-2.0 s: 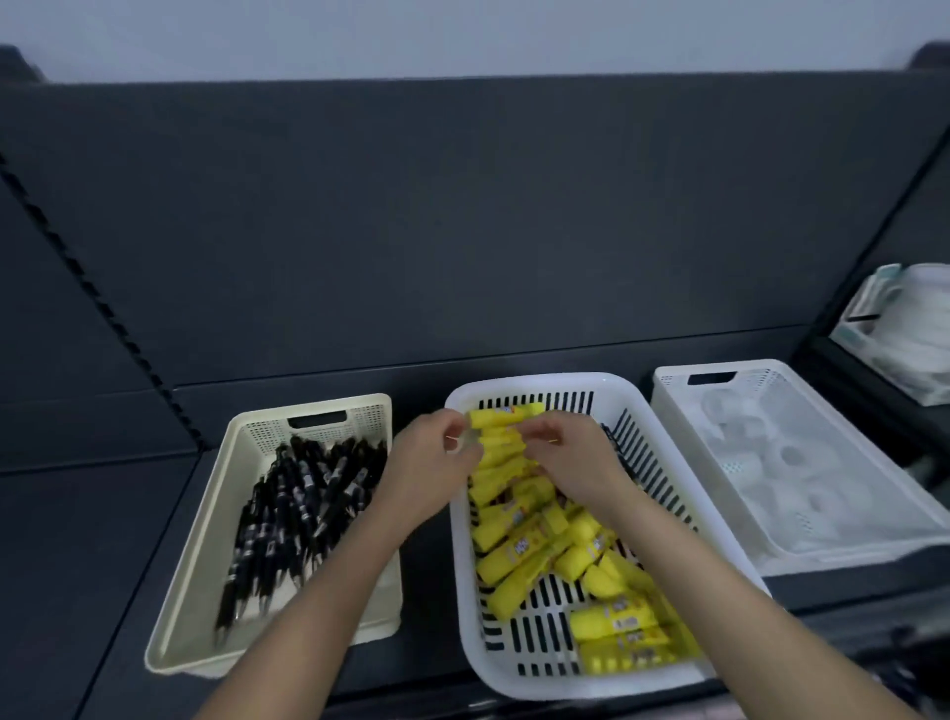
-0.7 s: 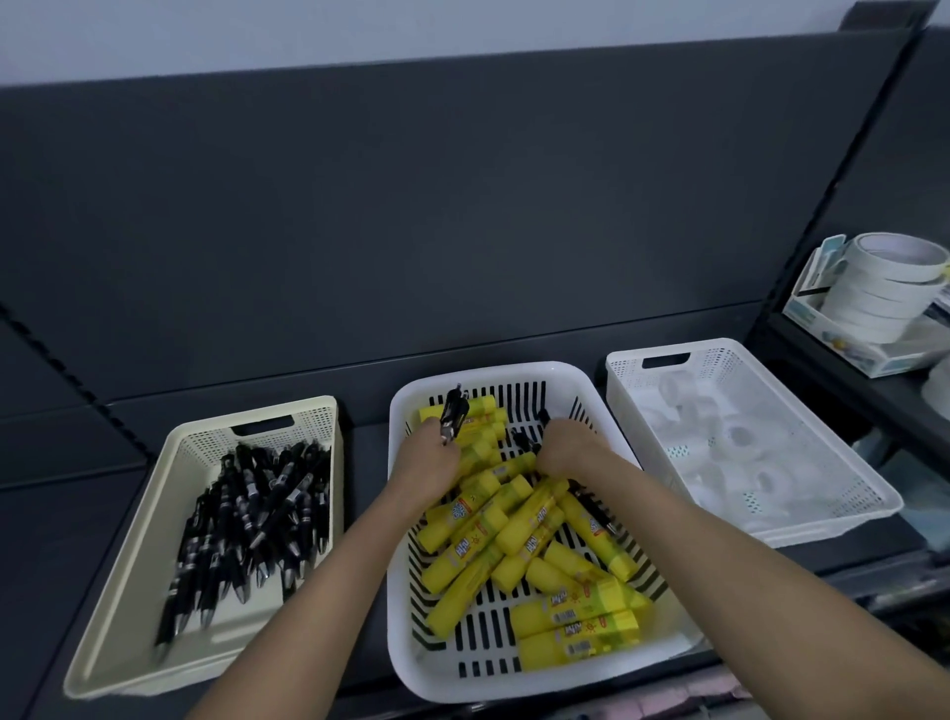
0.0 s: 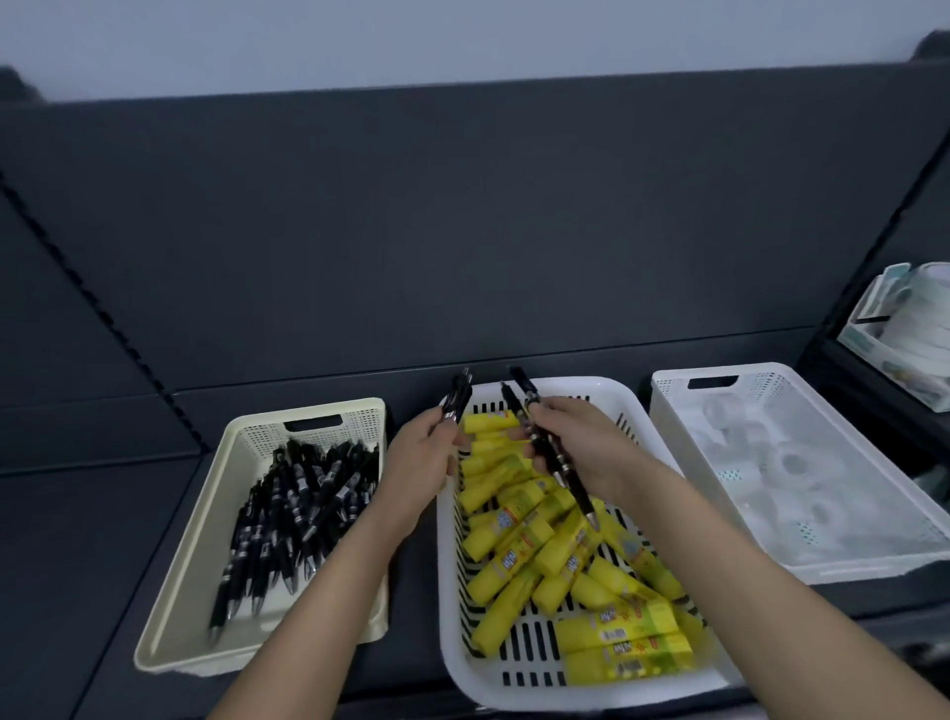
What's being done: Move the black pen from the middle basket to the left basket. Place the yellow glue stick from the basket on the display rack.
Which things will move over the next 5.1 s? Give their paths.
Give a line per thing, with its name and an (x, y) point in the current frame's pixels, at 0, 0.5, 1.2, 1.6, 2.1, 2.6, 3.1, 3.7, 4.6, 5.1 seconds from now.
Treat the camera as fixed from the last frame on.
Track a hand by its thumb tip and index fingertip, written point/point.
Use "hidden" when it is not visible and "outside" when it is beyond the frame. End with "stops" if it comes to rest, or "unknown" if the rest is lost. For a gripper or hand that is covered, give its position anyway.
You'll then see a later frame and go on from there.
bunch of black pens: (456, 399) (283, 457) hidden hidden hidden hidden hidden hidden hidden hidden
bunch of black pens: (548, 442) (367, 483) hidden hidden hidden hidden hidden hidden hidden hidden
white slotted basket: (572, 542) (572, 542) (572, 542) (572, 542) (574, 539) (583, 535) (576, 525) (339, 650) outside outside
left hand: (448, 423)/(463, 440) (281, 484)/(301, 455) (381, 466)/(388, 440) (455, 486)/(458, 460) (457, 483)/(464, 481) (456, 485)/(462, 495) (435, 481)/(444, 488) (130, 583)/(135, 596) outside outside
right hand: (528, 408)/(519, 418) (344, 475)/(328, 455) (475, 463)/(470, 444) (519, 505)/(519, 462) (643, 462)/(647, 451) (682, 469)/(674, 467) (659, 441)/(655, 437) (493, 488)/(478, 481) outside outside

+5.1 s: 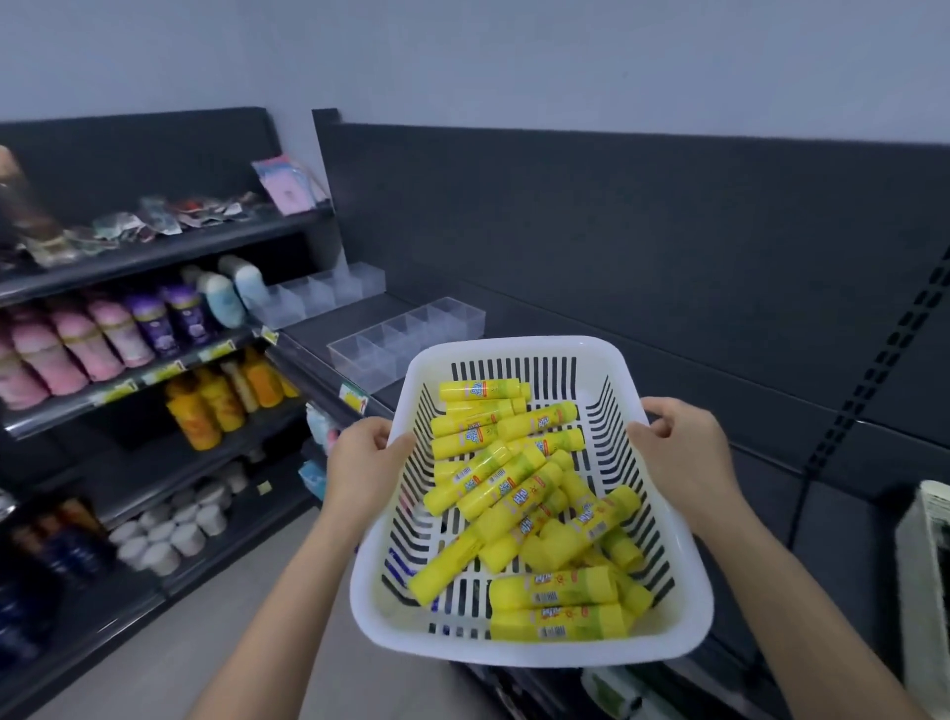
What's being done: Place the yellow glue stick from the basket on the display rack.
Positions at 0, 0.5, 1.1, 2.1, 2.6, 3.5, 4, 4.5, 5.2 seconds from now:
white slotted basket: (527, 497) (376, 434) (432, 380) (472, 383) stops
yellow glue stick: hidden hidden hidden hidden hidden (404, 242) (384, 227) (379, 226) (396, 246)
yellow glue stick: hidden hidden hidden hidden hidden (485, 351) (468, 288) (432, 269) (439, 289)
left hand: (406, 429)/(403, 452) (307, 374)/(288, 388) (386, 332)/(370, 339) (449, 340)/(437, 338) (453, 373)/(446, 365) (453, 291)/(458, 281) (436, 274)/(436, 264) (434, 273)/(437, 264) (442, 296)/(445, 289)
right hand: (635, 422)/(619, 409) (483, 389)/(472, 377) (521, 355)/(520, 348) (552, 381)/(553, 383) (524, 358)/(535, 352) (501, 350)/(503, 353) (478, 301)/(482, 298) (450, 274)/(455, 269) (453, 293)/(456, 290)

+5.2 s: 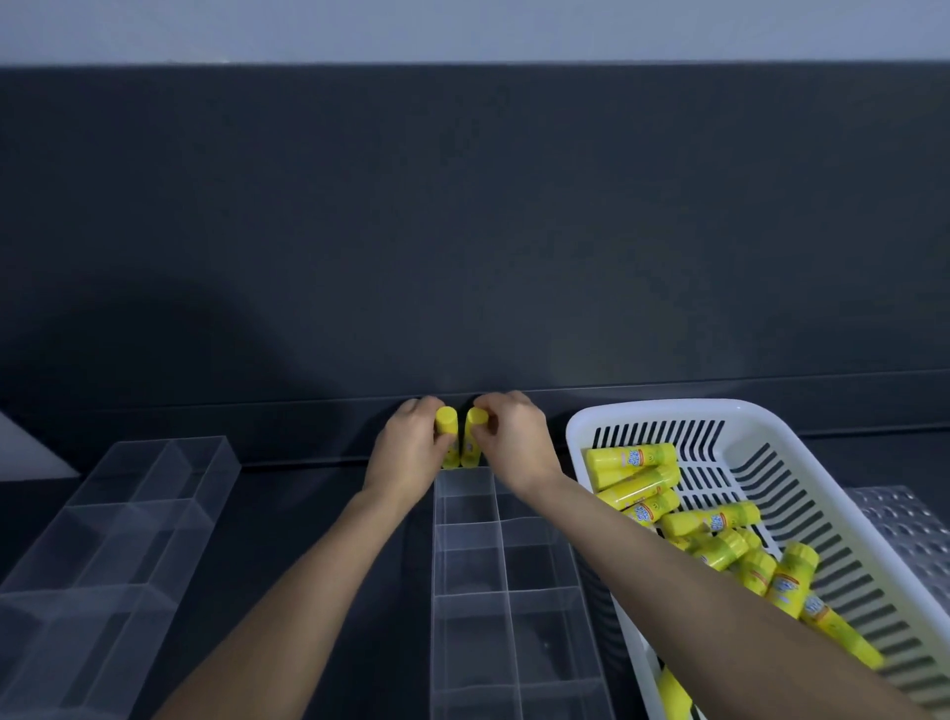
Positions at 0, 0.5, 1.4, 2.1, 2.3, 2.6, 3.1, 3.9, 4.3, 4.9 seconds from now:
yellow glue stick: hidden hidden (641, 457) (579, 408) (559, 410) (513, 409) (501, 428) (501, 434) (508, 437) (505, 427)
yellow glue stick: hidden hidden (638, 491) (607, 499) (616, 495) (627, 476) (600, 405) (526, 435) (532, 429) (532, 429)
left hand: (446, 435)/(443, 417) (473, 430)/(459, 399) (592, 451)/(605, 447) (566, 402)/(565, 376) (547, 402)/(546, 377) (505, 392)/(510, 369) (499, 408)/(505, 386) (495, 413)/(499, 394) (512, 413)/(512, 398) (656, 508)/(655, 496)
right hand: (485, 424)/(476, 412) (518, 424)/(506, 399) (689, 475)/(680, 458) (644, 493)/(626, 483) (658, 491)/(644, 484) (665, 472)/(649, 465) (596, 405)/(605, 381) (540, 423)/(531, 407) (565, 419)/(552, 401) (714, 503)/(699, 494)

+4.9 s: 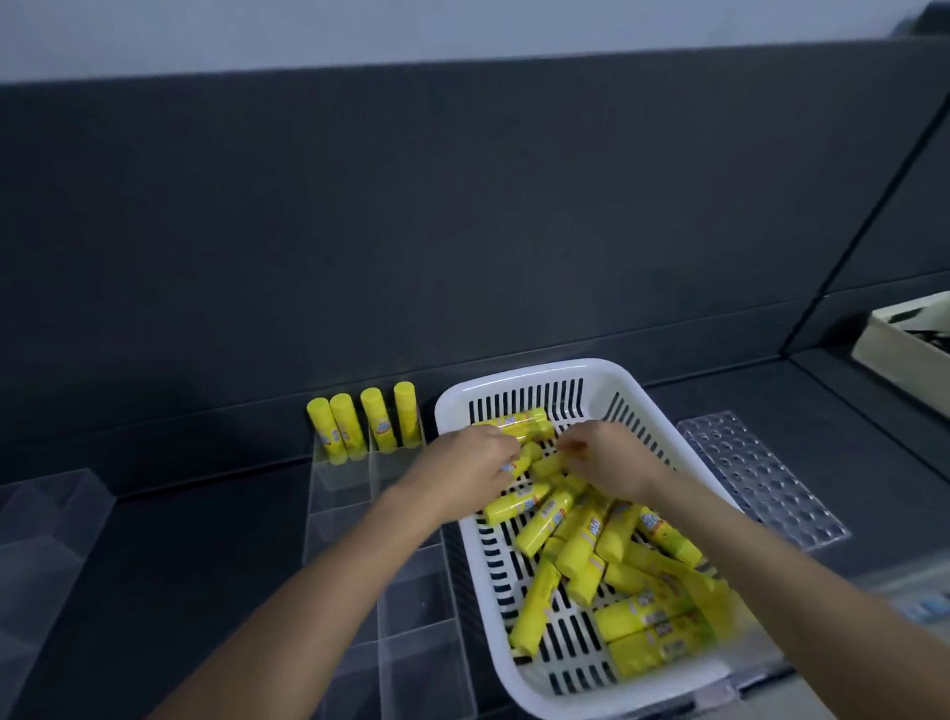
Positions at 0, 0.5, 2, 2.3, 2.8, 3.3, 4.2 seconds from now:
yellow glue stick: hidden (556, 461) (431, 417) (339, 444) (321, 471) stops
yellow glue stick: hidden hidden (325, 401) (244, 436) (234, 470) (289, 430) (345, 462)
yellow glue stick: hidden hidden (351, 423) (271, 449) (266, 470) (346, 413) (384, 452)
left hand: (508, 462)/(512, 452) (506, 501)/(511, 462) (355, 416)/(362, 414) (283, 453)/(278, 441) (263, 476)/(268, 473) (311, 441)/(317, 443) (341, 454)/(353, 421)
right hand: (567, 451)/(558, 446) (588, 450)/(576, 453) (434, 394)/(434, 396) (344, 434)/(340, 417) (316, 458)/(317, 440) (335, 402)/(340, 423) (391, 443)/(381, 427)

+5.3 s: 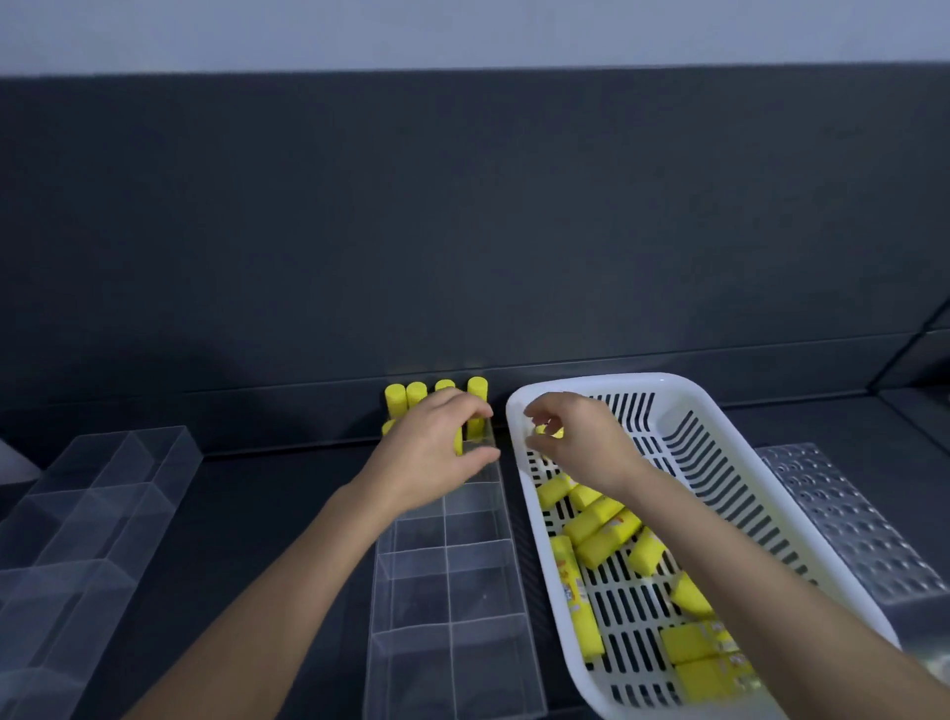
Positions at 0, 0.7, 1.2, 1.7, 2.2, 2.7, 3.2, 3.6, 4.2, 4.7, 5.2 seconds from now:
yellow glue stick: hidden (653, 538) (653, 550) (602, 478) (502, 423) (472, 446) (472, 431) stops
yellow glue stick: hidden hidden (599, 446) (511, 423) (396, 441) (357, 475) (367, 466) (357, 455) (379, 490) (395, 504) (396, 507)
yellow glue stick: hidden hidden (608, 455) (531, 441) (432, 439) (390, 473) (406, 460) (442, 469) (433, 495) (422, 502) (421, 499)
left hand: (496, 445)/(492, 411) (620, 547)/(610, 495) (619, 486)/(604, 457) (551, 439)/(546, 426) (442, 432)/(437, 416) (408, 473)/(402, 448) (415, 459)/(410, 435) (374, 452)/(377, 467) (382, 494)/(366, 471) (398, 506)/(403, 483) (422, 484)/(413, 435)
right hand: (530, 434)/(523, 410) (672, 507)/(662, 470) (671, 522)/(633, 504) (616, 494)/(629, 494) (500, 421)/(509, 414) (485, 439)/(482, 439) (420, 471)/(429, 475) (448, 471)/(445, 463) (437, 489)/(424, 465) (422, 495)/(410, 473) (453, 486)/(445, 441)

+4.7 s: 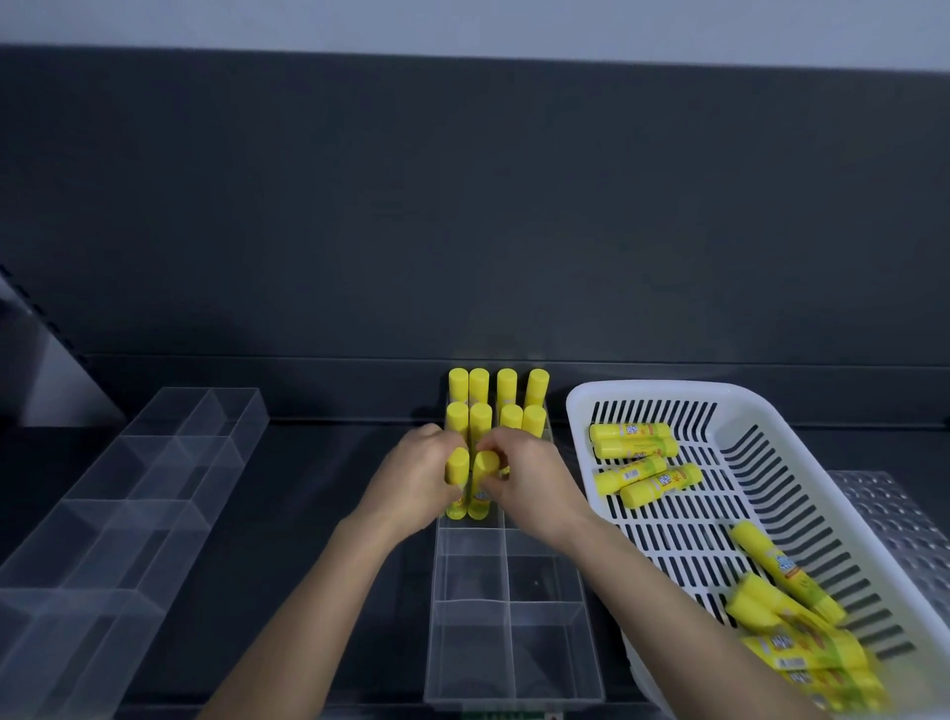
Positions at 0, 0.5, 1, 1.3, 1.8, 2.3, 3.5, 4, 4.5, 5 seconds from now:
yellow glue stick: hidden hidden hidden hidden (643, 432) (606, 435) (618, 430) (572, 454) (549, 485) (519, 488)
yellow glue stick: hidden hidden hidden hidden (658, 447) (609, 451) (635, 467) (603, 479) (574, 490) (545, 501)
yellow glue stick: hidden hidden hidden hidden hidden (573, 392) (508, 368) (532, 403) (540, 411) (443, 384)
yellow glue stick: (661, 485) (661, 485) (661, 485) (661, 485) (669, 472) (599, 460) (556, 459) (523, 473) (525, 487) (462, 445)
left hand: (458, 485)/(465, 464) (488, 465)/(482, 417) (611, 464)/(605, 428) (665, 468)/(647, 435) (640, 490)/(634, 466) (597, 427)/(587, 420) (534, 415)/(523, 400) (519, 446)/(514, 426) (531, 463)/(515, 438) (482, 409)/(476, 405)
right hand: (485, 477)/(474, 454) (517, 471)/(512, 427) (666, 472)/(657, 441) (700, 447)/(684, 435) (698, 428)/(681, 435) (636, 452)/(616, 437) (592, 399)/(586, 412) (566, 449)/(573, 442) (551, 480)/(545, 459) (524, 478)/(500, 439)

